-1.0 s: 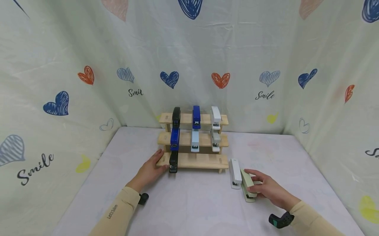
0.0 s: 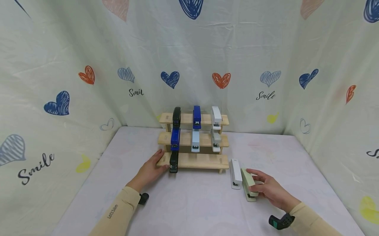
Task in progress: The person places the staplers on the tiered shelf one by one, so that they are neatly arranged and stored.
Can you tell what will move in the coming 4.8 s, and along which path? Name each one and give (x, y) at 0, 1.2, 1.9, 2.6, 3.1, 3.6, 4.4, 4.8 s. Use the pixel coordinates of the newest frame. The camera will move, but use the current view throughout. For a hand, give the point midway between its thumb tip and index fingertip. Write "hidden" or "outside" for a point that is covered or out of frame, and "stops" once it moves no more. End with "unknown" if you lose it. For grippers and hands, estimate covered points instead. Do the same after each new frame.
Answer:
pale green stapler: (249, 184) (252, 176) (243, 168) (208, 172) (200, 168) (199, 167) (195, 165) (194, 165)
right hand: (247, 181) (252, 171) (242, 164) (205, 168) (196, 162) (195, 162) (192, 159) (192, 158)

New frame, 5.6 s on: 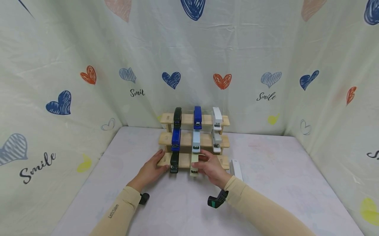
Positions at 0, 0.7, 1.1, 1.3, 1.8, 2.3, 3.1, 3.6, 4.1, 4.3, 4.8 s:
right hand: (192, 159) (194, 159) (198, 161) (205, 164) (242, 171) (236, 174) (234, 172) (235, 172) (240, 170) (241, 168) (234, 166)

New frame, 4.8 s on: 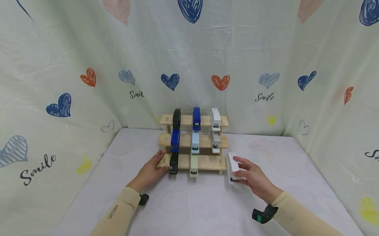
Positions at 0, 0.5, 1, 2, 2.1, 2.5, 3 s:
white stapler: (233, 168) (222, 169) (215, 167) stops
right hand: (232, 166) (221, 167) (213, 164) stops

